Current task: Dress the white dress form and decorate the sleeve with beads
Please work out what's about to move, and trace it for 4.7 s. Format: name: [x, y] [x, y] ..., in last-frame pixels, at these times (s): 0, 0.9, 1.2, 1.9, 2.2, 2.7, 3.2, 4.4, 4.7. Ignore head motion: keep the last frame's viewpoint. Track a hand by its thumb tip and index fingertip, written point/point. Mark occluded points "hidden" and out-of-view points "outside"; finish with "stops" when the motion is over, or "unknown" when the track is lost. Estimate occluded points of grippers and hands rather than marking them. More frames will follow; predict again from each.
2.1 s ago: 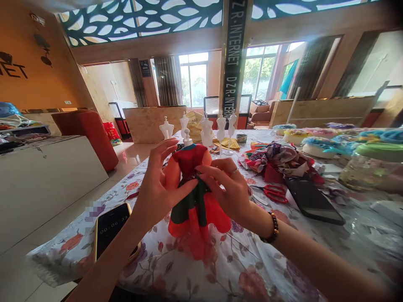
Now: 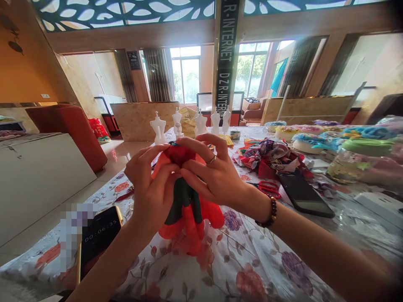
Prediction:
dress form in red and green dress: [183, 185] [188, 184] [187, 183] [189, 183] [189, 184] [194, 186] [201, 188] stops
left hand: [176, 172]/[184, 172] [176, 170]/[183, 169] [179, 171]/[188, 167] [178, 170]/[188, 170] [180, 171]/[188, 172] [186, 173]/[198, 170] [192, 173]/[207, 172] [196, 172]/[210, 169] [194, 170]/[206, 168]
right hand: [184, 169]/[184, 171] [192, 171]/[190, 170] [195, 165]/[191, 168] [198, 173]/[188, 171] [200, 179]/[189, 175] [202, 186]/[196, 175] [202, 178]/[202, 173] [205, 178]/[204, 179] [206, 175]/[203, 176]

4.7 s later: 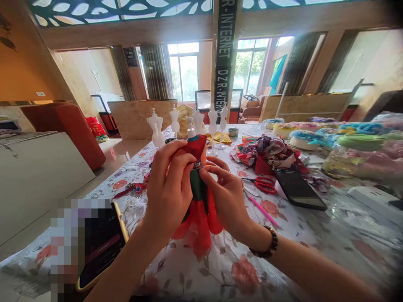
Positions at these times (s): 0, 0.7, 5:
left hand: [188, 165]/[200, 162] [195, 171]/[199, 160] [163, 178]/[166, 176]
right hand: [201, 170]/[198, 171] [204, 171]/[205, 176] [236, 170]/[232, 169]

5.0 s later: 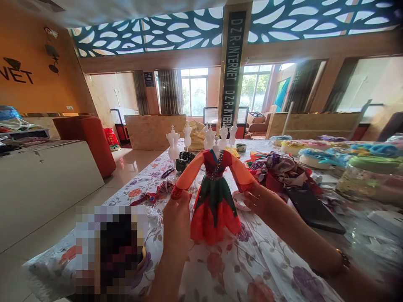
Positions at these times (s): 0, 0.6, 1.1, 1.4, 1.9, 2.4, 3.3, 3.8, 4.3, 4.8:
dress form in red and green dress: [214, 187] [214, 186] [215, 187] [215, 187] [215, 186] [215, 186] [212, 187] [214, 163] [203, 154] [202, 164]
left hand: [188, 188]/[187, 186] [176, 183]/[179, 188] [182, 181]/[183, 181] [190, 186]/[185, 180] [194, 188]/[188, 184] [193, 189]/[186, 187] [207, 228]/[210, 225] [214, 235]/[219, 233] [214, 229]/[217, 224] [203, 218]/[207, 208]
right hand: [251, 184]/[247, 183] [254, 174]/[251, 173] [249, 182]/[244, 178] [247, 184]/[246, 185] [243, 190]/[241, 187] [243, 194]/[244, 194] [208, 144]/[208, 141] [217, 119]/[215, 124] [205, 108]/[206, 116] [201, 123]/[201, 127]

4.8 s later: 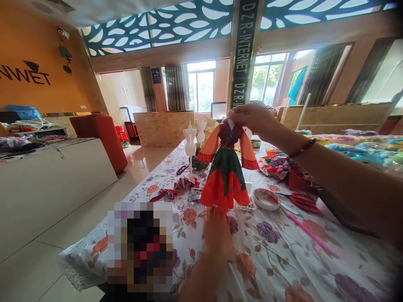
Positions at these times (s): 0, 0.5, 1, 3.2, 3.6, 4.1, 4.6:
dress form in red and green dress: [227, 159] [229, 164] [230, 175] [225, 177] [226, 177] [219, 176] [218, 176]
left hand: [225, 215]/[228, 205] [222, 224]/[228, 222] [230, 244]/[242, 234] [250, 229]/[256, 229] [260, 237]/[267, 233] [266, 222]/[263, 214] [267, 220]/[262, 212]
right hand: [227, 115]/[227, 120] [230, 118]/[231, 122] [228, 130]/[229, 133] [277, 173]/[272, 176] [274, 180]/[268, 178] [276, 169]/[276, 189] [280, 201]/[295, 208]

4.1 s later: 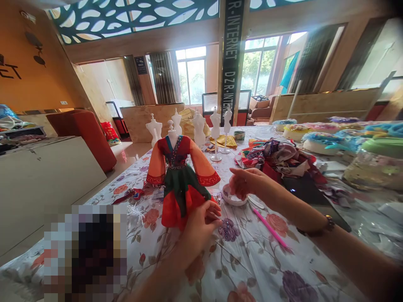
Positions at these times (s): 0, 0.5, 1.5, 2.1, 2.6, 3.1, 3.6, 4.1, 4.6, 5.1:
left hand: [223, 223]/[221, 214] [225, 221]/[221, 213] [221, 219]/[228, 222] [223, 218]/[227, 218] [209, 210]/[214, 203] [207, 214]/[215, 212] [208, 205]/[212, 197] [216, 176]/[208, 165] [210, 176]/[194, 165] [194, 185]/[185, 181]
right hand: [227, 168]/[230, 190] [238, 200]/[251, 208] [235, 207]/[255, 214] [231, 216]/[244, 219] [228, 206]/[234, 209] [218, 182]/[216, 159] [223, 180]/[218, 169] [219, 187]/[218, 167] [225, 171]/[224, 179] [231, 198]/[239, 201]

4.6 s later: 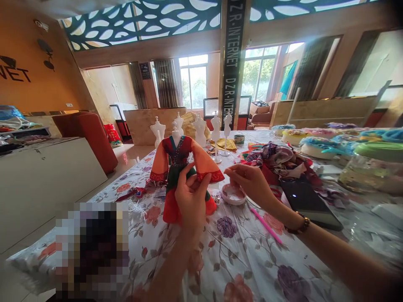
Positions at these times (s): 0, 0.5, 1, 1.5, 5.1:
dress form in red and green dress: [178, 174] [179, 174] [182, 175] [188, 173] [128, 159]
left hand: [209, 173]/[195, 163] [195, 180]/[187, 177] [185, 187]/[163, 181] [189, 193]/[185, 179] [134, 176]/[133, 178]
right hand: [224, 170]/[224, 178] [230, 197]/[238, 200] [231, 200]/[233, 204] [220, 194]/[216, 188] [167, 197]/[167, 191]

